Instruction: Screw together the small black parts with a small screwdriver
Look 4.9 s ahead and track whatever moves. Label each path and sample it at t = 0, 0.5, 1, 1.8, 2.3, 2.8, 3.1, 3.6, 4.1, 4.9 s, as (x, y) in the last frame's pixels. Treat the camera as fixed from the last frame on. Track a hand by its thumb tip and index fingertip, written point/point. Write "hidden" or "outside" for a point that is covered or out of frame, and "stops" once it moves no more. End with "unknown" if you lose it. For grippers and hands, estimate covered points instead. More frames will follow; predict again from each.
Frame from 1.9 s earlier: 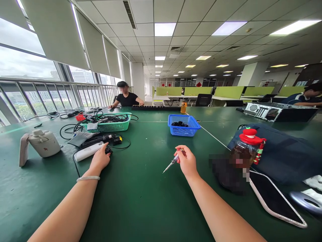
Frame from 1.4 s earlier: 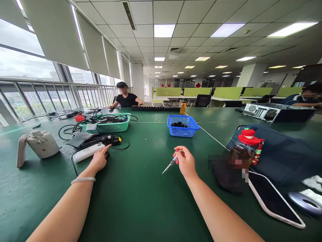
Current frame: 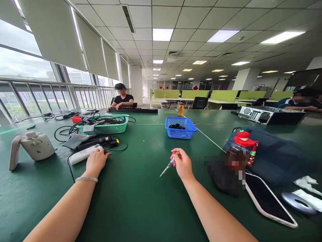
small clear-handled screwdriver: (170, 165) (169, 165) (169, 166) (169, 166) (169, 166) (170, 162) (170, 159) (165, 147) (164, 148) (160, 149)
small black plastic housing: (106, 152) (109, 152) (108, 153) (107, 155) (105, 156) (144, 157) (162, 163) stops
left hand: (109, 152)/(103, 152) (113, 152)/(107, 150) (110, 154)/(112, 150) (110, 155)/(109, 144) (108, 156)/(107, 145) (144, 159)/(147, 148) (165, 166)/(167, 158) (165, 166)/(167, 160) stops
right hand: (173, 151)/(171, 152) (172, 151)/(171, 152) (171, 152)/(170, 153) (170, 152)/(170, 154) (171, 152)/(170, 154) (168, 155)/(167, 153) (165, 157)/(167, 160) (167, 134)/(167, 145) (161, 135)/(164, 146) (154, 139)/(159, 150)

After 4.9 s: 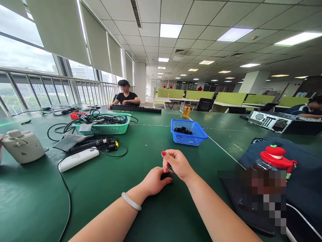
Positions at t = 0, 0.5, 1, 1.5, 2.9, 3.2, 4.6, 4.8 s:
small clear-handled screwdriver: (168, 165) (169, 166) (170, 166) (172, 164) hidden (161, 176) stops
right hand: (161, 151)/(166, 165) (158, 151)/(168, 167) (167, 145)/(173, 163) (174, 140)/(177, 157) (151, 162)/(162, 177) (134, 189)/(143, 202) (134, 194)/(144, 204) (135, 195)/(144, 203)

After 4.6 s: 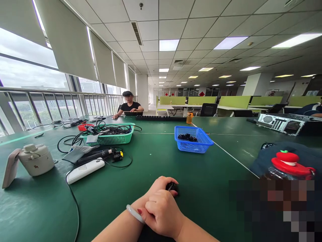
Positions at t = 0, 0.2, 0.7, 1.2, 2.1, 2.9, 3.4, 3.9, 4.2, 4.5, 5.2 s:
small clear-handled screwdriver: (169, 188) (168, 188) (166, 190) (169, 189) hidden (178, 175) (179, 173) (179, 175) (177, 176) (176, 179) (181, 176)
right hand: (141, 206)/(151, 218) (141, 208)/(151, 217) (138, 220)/(149, 225) (145, 206)/(153, 218) (158, 189)/(163, 206) (176, 153)/(178, 171) (180, 149)/(179, 168) (181, 148)/(182, 168) (177, 152)/(180, 171) (170, 157)/(177, 176) (177, 150)/(182, 167)

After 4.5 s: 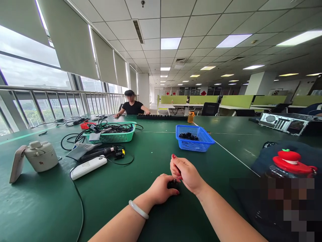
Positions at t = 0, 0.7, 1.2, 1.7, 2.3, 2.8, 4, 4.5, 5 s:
small clear-handled screwdriver: (177, 176) (182, 173) (182, 175) (181, 177) (178, 182) (180, 178) (182, 180) (179, 186) (173, 193)
left hand: (179, 194)/(180, 183) (179, 194)/(180, 183) (179, 194)/(180, 183) (179, 194)/(180, 182) (179, 194)/(181, 184) (179, 194)/(180, 183) (179, 194)/(181, 184) (177, 193)/(178, 191) unknown
right hand: (171, 155)/(178, 173) (179, 148)/(183, 165) (178, 148)/(183, 166) (175, 151)/(182, 168) (170, 155)/(177, 173) (173, 152)/(179, 169) (172, 167)/(183, 183) (172, 191)/(185, 202) (167, 198)/(179, 208)

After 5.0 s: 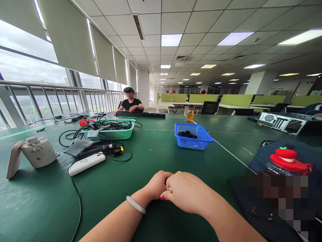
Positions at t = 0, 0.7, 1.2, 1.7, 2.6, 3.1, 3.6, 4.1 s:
small clear-handled screwdriver: (170, 189) (178, 179) (180, 178) (178, 176) (176, 172) (175, 173) (172, 180) (178, 173)
right hand: (163, 194)/(175, 203) (174, 184)/(179, 190) (181, 182)/(178, 190) (170, 191)/(168, 197) (177, 170)/(174, 173) (176, 175)/(173, 179) (174, 182)/(168, 187) (179, 176)/(175, 183)

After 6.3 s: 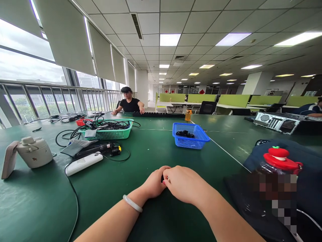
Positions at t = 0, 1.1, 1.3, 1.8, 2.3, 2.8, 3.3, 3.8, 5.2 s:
small clear-handled screwdriver: (168, 178) (178, 164) (180, 164) (175, 168) (170, 166) (174, 168) (172, 168) (168, 169) (185, 164)
small black insert with metal bits: hidden (171, 173) (176, 173) hidden hidden hidden hidden hidden (178, 173)
right hand: (169, 179)/(169, 188) (174, 166)/(174, 171) (176, 164)/(176, 170) (174, 172)/(173, 174) (168, 167)/(170, 171) (175, 170)/(173, 173) (170, 170)/(173, 172) (167, 171)/(168, 175) (183, 164)/(180, 163)

